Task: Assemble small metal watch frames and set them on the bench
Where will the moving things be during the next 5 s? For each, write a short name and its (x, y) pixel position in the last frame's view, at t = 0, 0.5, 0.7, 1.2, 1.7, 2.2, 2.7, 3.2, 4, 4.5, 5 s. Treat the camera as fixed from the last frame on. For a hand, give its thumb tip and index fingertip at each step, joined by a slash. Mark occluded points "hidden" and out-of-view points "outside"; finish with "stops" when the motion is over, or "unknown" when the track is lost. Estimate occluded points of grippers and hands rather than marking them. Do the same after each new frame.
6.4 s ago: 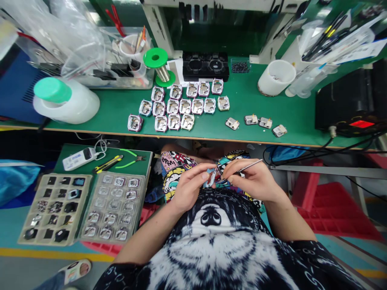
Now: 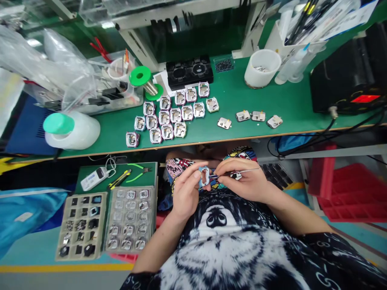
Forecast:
light blue watch frame: (204, 176) (206, 176) (207, 177) (209, 178) (208, 177) (207, 177) (208, 177) (209, 177) (202, 136) (154, 181) (136, 198)
black tweezers: (237, 172) (235, 176) (233, 169) (232, 164) (235, 164) (231, 173) (233, 166) (229, 164) (244, 152) (244, 159) (223, 166)
left hand: (199, 171)/(207, 164) (200, 171)/(208, 165) (202, 171)/(209, 166) (206, 172)/(212, 168) (205, 171)/(211, 167) (205, 172)/(211, 167) (207, 172)/(212, 167) (208, 173)/(213, 168) (204, 142)/(205, 131) (210, 133)/(215, 128) (140, 193)/(140, 192)
right hand: (219, 177)/(217, 177) (218, 180)/(217, 182) (219, 177)/(216, 177) (220, 175)/(221, 173) (222, 175)/(222, 173) (221, 179)/(219, 179) (219, 176)/(219, 176) (219, 174)/(220, 172) (240, 154)/(240, 157) (239, 162)/(239, 164) (218, 170)/(219, 170)

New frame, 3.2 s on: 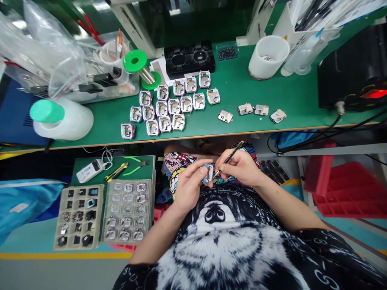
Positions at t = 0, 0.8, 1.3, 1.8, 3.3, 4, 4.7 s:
light blue watch frame: (209, 172) (204, 129) (163, 166) (138, 189) (141, 186) stops
black tweezers: (229, 159) (246, 147) (245, 154) (221, 161) (218, 169) (221, 161) (224, 161)
left hand: (207, 168)/(212, 163) (203, 135)/(205, 124) (210, 126)/(216, 121) (137, 186)/(137, 185) (197, 181)/(209, 185) (208, 176)/(209, 179) (206, 179)/(205, 182)
right hand: (219, 169)/(219, 167) (241, 149)/(241, 152) (239, 157)/(240, 159) (218, 165)/(218, 165) (204, 178)/(206, 177) (210, 169)/(213, 171) (216, 163)/(218, 164)

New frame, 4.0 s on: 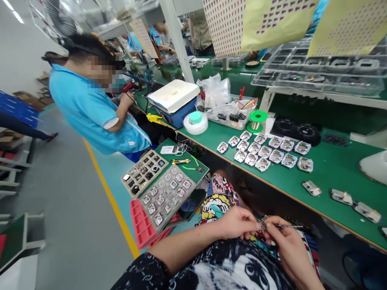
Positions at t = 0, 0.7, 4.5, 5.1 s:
black tweezers: (283, 226) (283, 227) outside outside
small silver watch module: (311, 188) (311, 188) (311, 188) (303, 197)
left hand: (266, 229)/(258, 232) (253, 229)/(248, 230) unknown
right hand: (266, 222)/(264, 227) (272, 222)/(270, 225) outside (304, 207)/(306, 197)

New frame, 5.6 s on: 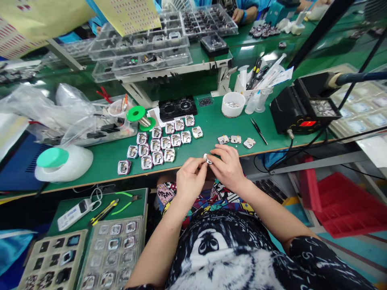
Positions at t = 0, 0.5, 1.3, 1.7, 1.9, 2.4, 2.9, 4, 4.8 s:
small silver watch module: (207, 160) (205, 181) (204, 208) (208, 208) (209, 207) (207, 199) (205, 198) (201, 155) (201, 155)
small silver watch module: (223, 139) (223, 139) (223, 139) (223, 139) (223, 139) (223, 139) (223, 139) (222, 140) (217, 162)
left hand: (205, 163)/(209, 162) (202, 187)/(203, 190) (194, 214)/(199, 222) (191, 216)/(195, 223) (188, 217)/(194, 223) (128, 171)/(132, 171) (103, 163)/(106, 159) (205, 194)/(208, 192) (214, 176)/(216, 172)
right hand: (212, 163)/(206, 157) (212, 187)/(206, 188) (207, 207)/(202, 209) (209, 210)/(204, 210) (209, 209)/(206, 208) (209, 198)/(205, 200) (208, 196)/(201, 197) (224, 146)/(222, 135) (225, 163)/(218, 161)

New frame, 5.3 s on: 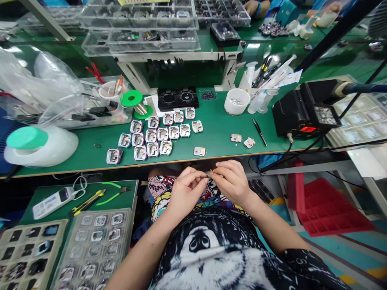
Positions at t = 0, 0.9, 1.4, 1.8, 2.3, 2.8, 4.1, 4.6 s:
small silver watch module: (209, 173) (203, 194) (213, 174) (215, 146) stops
left hand: (208, 179)/(210, 178) (194, 201)/(194, 202) (166, 187)/(166, 186) (94, 144)/(97, 144) (90, 142)/(93, 141) (142, 169)/(140, 166) unknown
right hand: (216, 179)/(208, 178) (210, 191)/(203, 192) (218, 175)/(213, 174) (221, 146)/(218, 144) (235, 144)/(233, 138) (242, 146)/(241, 138) (235, 141)/(234, 133) (232, 148)/(235, 138)

